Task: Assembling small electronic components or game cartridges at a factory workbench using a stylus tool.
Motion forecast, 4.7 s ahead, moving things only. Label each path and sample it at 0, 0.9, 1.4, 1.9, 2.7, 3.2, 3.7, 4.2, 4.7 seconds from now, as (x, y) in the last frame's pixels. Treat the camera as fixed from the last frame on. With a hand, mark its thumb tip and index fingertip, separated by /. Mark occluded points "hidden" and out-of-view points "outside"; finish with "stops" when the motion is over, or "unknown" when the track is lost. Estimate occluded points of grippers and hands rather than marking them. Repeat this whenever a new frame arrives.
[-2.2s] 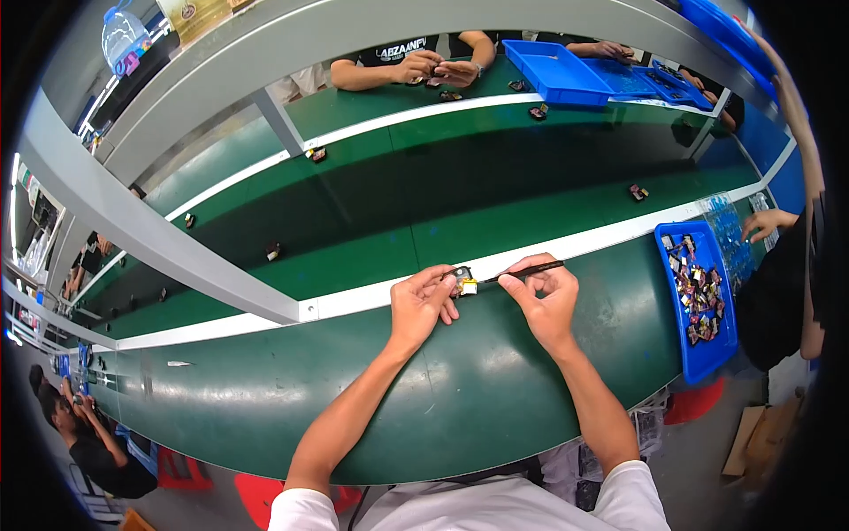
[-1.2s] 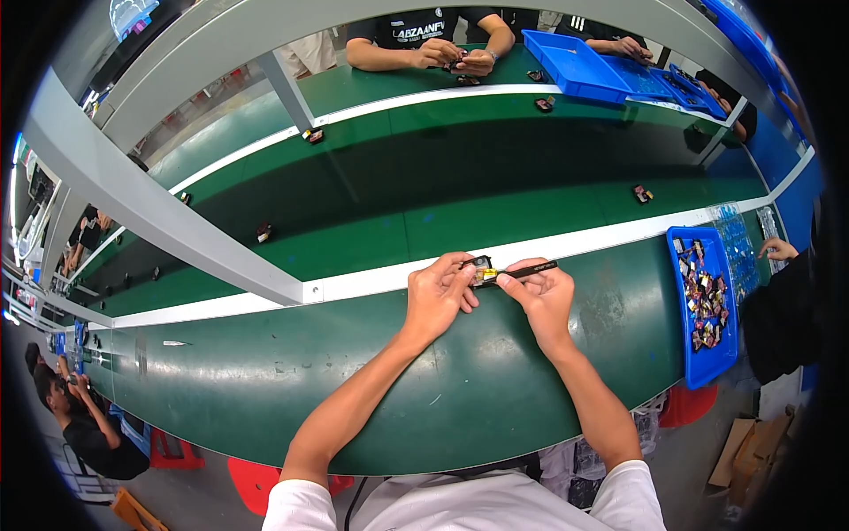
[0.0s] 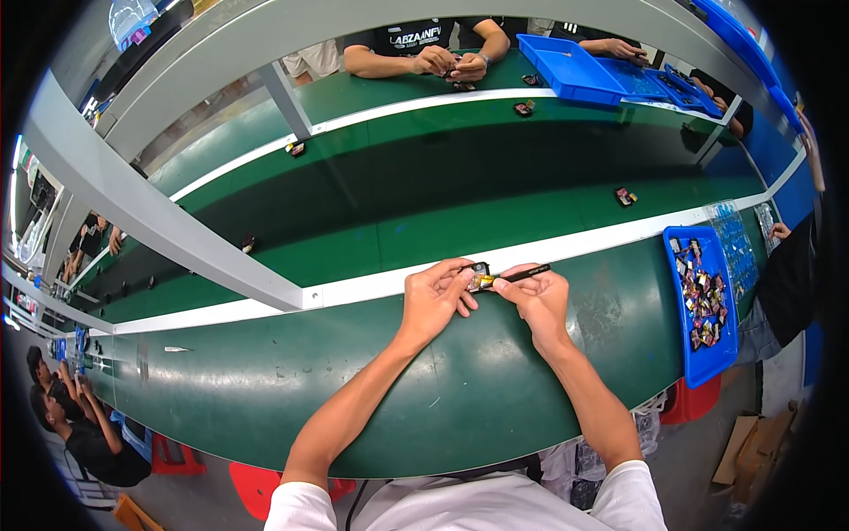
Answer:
black tweezers: (519, 275) (515, 286) (516, 281) (511, 291) (499, 299) (505, 280) (499, 284) stops
small black electronic module with yellow-taped battery: (479, 277) (477, 283) (478, 282) (477, 281) (470, 284) (422, 243) (336, 225) stops
small black electronic module with yellow-taped battery: (625, 196) (625, 196) (625, 196) (625, 196) (625, 196) (625, 196) (625, 196) (584, 208) (565, 196)
left hand: (470, 272)/(472, 263) (468, 272)/(477, 271) (465, 270)/(475, 271) (463, 270)/(473, 269) (469, 281)/(471, 272) (421, 239)/(420, 234) (466, 186)/(459, 174) (555, 200)/(546, 198) (515, 190)/(511, 191)
right hand: (499, 284)/(504, 277) (493, 290)/(500, 286) (494, 288)/(500, 282) (490, 294)/(497, 290) (485, 297)/(490, 297) (493, 276)/(501, 273) (484, 279)/(493, 276) stops

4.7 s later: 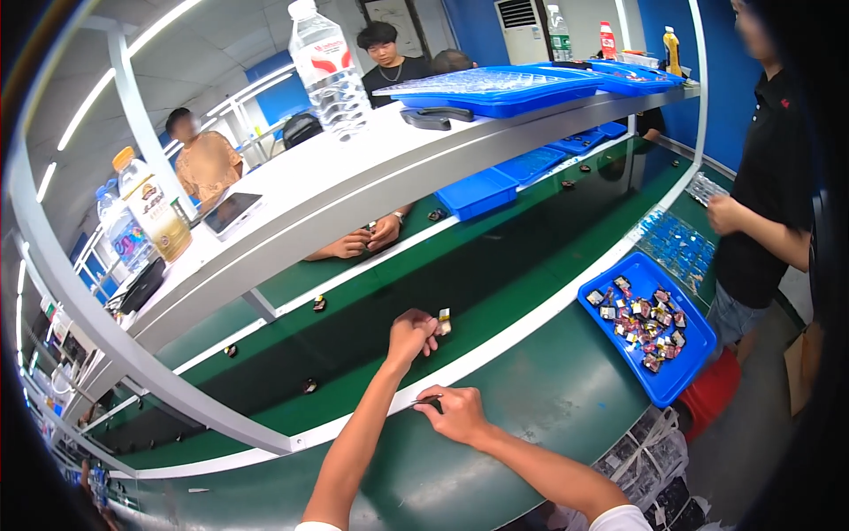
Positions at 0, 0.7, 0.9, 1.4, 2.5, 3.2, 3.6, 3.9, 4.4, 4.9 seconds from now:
black tweezers: (430, 401) (435, 394) (435, 396) (448, 382) (448, 379) (451, 382) (456, 371) (450, 387) (451, 385) (455, 380)
small black electronic module with yellow-taped battery: (440, 323) (372, 404) (374, 402) (395, 389) hidden (398, 392) (390, 387) (389, 392) (391, 393) (397, 395)
left hand: (434, 322)/(433, 323) (374, 400)/(375, 398) (373, 401)/(376, 397) (392, 389)/(395, 387) unknown
right hand: (419, 404)/(423, 399) (423, 399)/(429, 393) (424, 400)/(430, 394) (438, 387)/(463, 400) (438, 388)/(443, 381) (441, 389)/(445, 383) (442, 380)/(447, 372) (437, 396)/(440, 390) (440, 393)/(442, 385) (444, 390)/(448, 384)

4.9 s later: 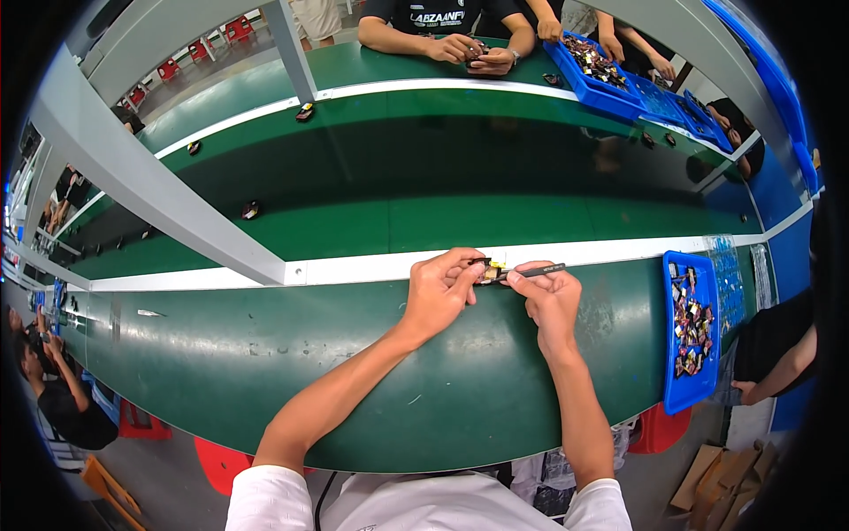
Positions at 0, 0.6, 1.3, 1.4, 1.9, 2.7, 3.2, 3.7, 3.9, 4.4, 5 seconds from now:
black tweezers: (531, 271) (532, 274) (530, 281) (530, 281) (526, 283) (518, 294) (505, 294) (499, 294) (516, 276) (510, 260) (504, 263)
small black electronic module with yellow-taped battery: (492, 268) (493, 269) (490, 267) (489, 267) (488, 271) (485, 269) (484, 270) (474, 265) (433, 204) (368, 200) (368, 200)
left hand: (479, 267)/(484, 258) (479, 266)/(483, 262) (476, 261)/(481, 261) (476, 262)/(481, 262) (474, 263)/(480, 264) (472, 261)/(477, 263) (475, 267)/(475, 260) (461, 256)/(461, 251) (421, 203)/(418, 201) (454, 273)/(454, 249) (476, 274)/(473, 271)
right hand: (514, 276)/(519, 270) (508, 281)/(516, 272) (505, 281)/(512, 276) (505, 282)/(512, 277) (502, 284)/(508, 280) (494, 289)/(500, 285) (492, 290)/(491, 290) (488, 288)/(493, 286) (499, 276)/(507, 269) (495, 263)/(504, 261) (490, 274)/(498, 265)

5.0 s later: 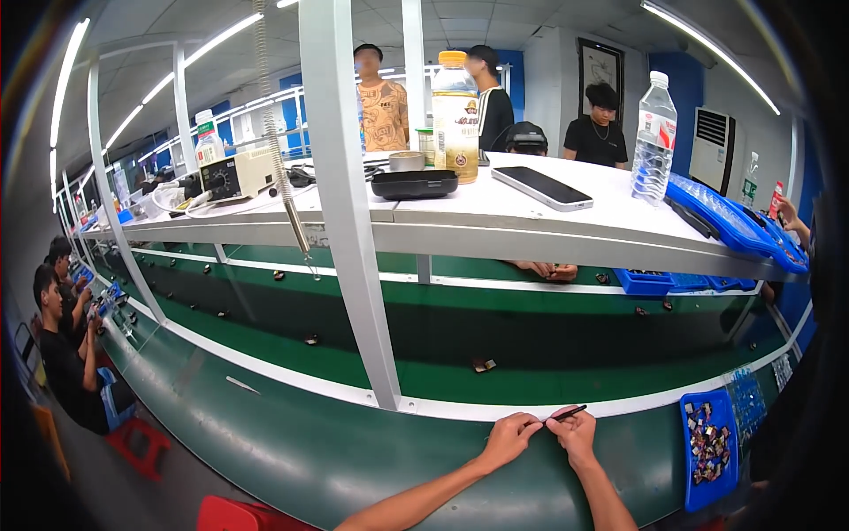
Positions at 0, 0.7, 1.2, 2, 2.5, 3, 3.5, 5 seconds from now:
right hand: (549, 424)/(555, 417) (559, 410)/(551, 418) (551, 417)/(549, 419) (548, 418)/(542, 423) (559, 415)/(549, 421) (564, 412)/(549, 422) (550, 417)/(541, 424) (549, 414)/(538, 421)

